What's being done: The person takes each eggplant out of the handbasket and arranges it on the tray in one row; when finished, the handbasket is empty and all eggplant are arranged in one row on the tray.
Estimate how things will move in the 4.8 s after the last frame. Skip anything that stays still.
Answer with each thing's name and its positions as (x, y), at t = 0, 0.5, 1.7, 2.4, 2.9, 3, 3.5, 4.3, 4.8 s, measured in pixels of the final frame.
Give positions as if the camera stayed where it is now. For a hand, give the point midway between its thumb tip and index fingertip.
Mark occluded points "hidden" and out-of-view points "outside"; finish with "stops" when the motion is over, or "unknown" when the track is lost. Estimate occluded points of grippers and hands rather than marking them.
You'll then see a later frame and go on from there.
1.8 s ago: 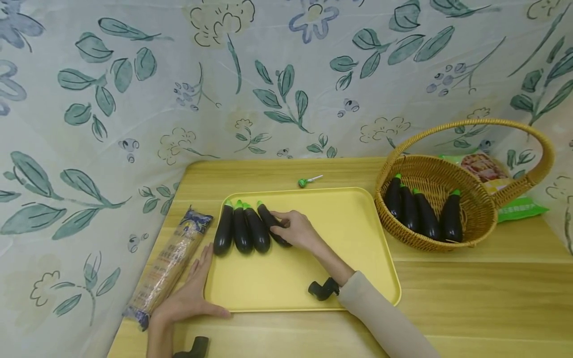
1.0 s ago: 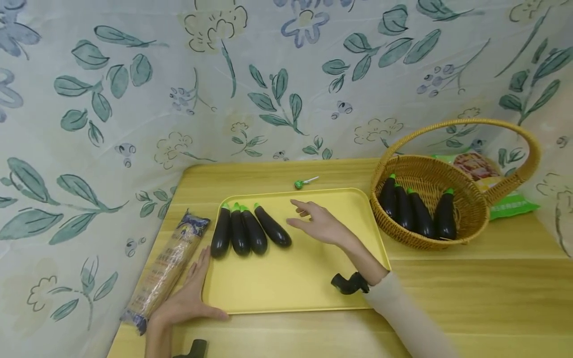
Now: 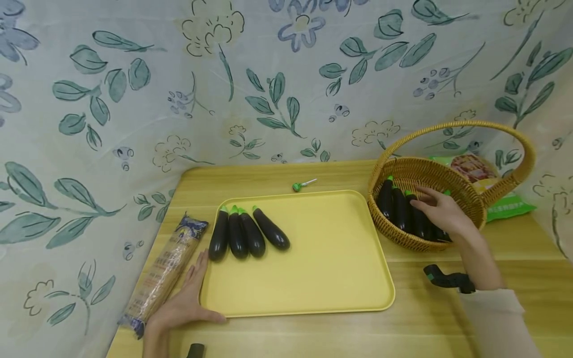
dark purple eggplant: (422, 219) (419, 217) (417, 212) (425, 216) (387, 225) (373, 222) (311, 215) (284, 228) (285, 229)
right hand: (420, 192) (421, 201) (420, 196) (426, 197) (384, 204) (371, 202) (309, 200) (283, 214) (283, 216)

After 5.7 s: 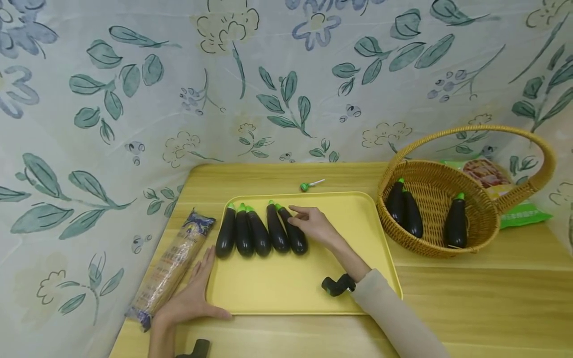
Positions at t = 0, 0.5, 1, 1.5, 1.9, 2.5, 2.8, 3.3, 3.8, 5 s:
dark purple eggplant: (412, 214) (412, 214) (412, 214) (412, 214) (412, 214) (422, 216) (418, 216) (417, 216) (424, 210) (350, 227)
right hand: (293, 214) (322, 209) (391, 203) (427, 198) (424, 202) (420, 200) (418, 202) (420, 203) (432, 195) (349, 212)

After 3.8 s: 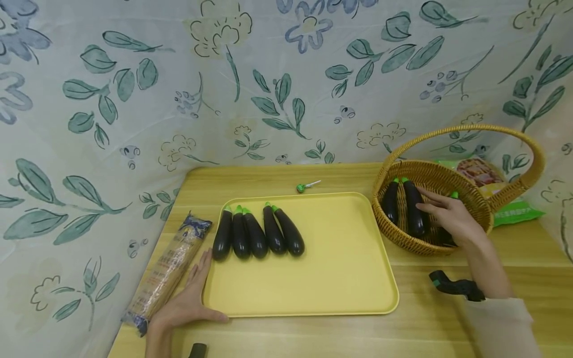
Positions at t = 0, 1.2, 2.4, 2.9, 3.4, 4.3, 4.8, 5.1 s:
dark purple eggplant: (415, 209) (345, 227) (304, 230) stops
right hand: (426, 194) (344, 212) (303, 218) (305, 215) (332, 209) (409, 190) (405, 194) (399, 194)

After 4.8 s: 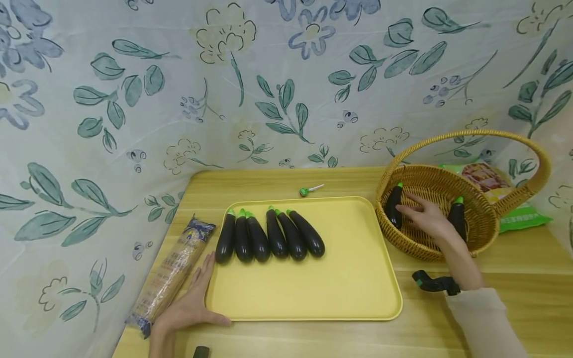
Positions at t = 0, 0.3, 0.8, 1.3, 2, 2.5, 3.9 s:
dark purple eggplant: (393, 205) (394, 205) (394, 205) (402, 209) (416, 223) (372, 231) (325, 232)
right hand: (409, 198) (403, 198) (403, 200) (412, 200) (428, 216) (382, 224) (327, 229)

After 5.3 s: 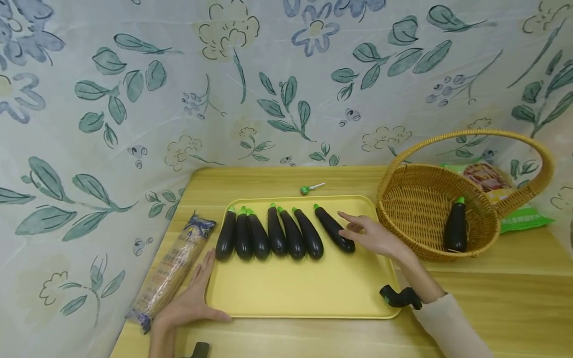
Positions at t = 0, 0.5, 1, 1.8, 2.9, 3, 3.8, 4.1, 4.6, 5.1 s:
dark purple eggplant: (456, 226) (456, 226) (454, 225) (450, 224) (430, 214) (428, 218) (353, 221) (347, 226) (344, 229) (343, 228)
right hand: (344, 223) (396, 213) (452, 197) (455, 213) (430, 200) (426, 202) (350, 211) (344, 217) stops

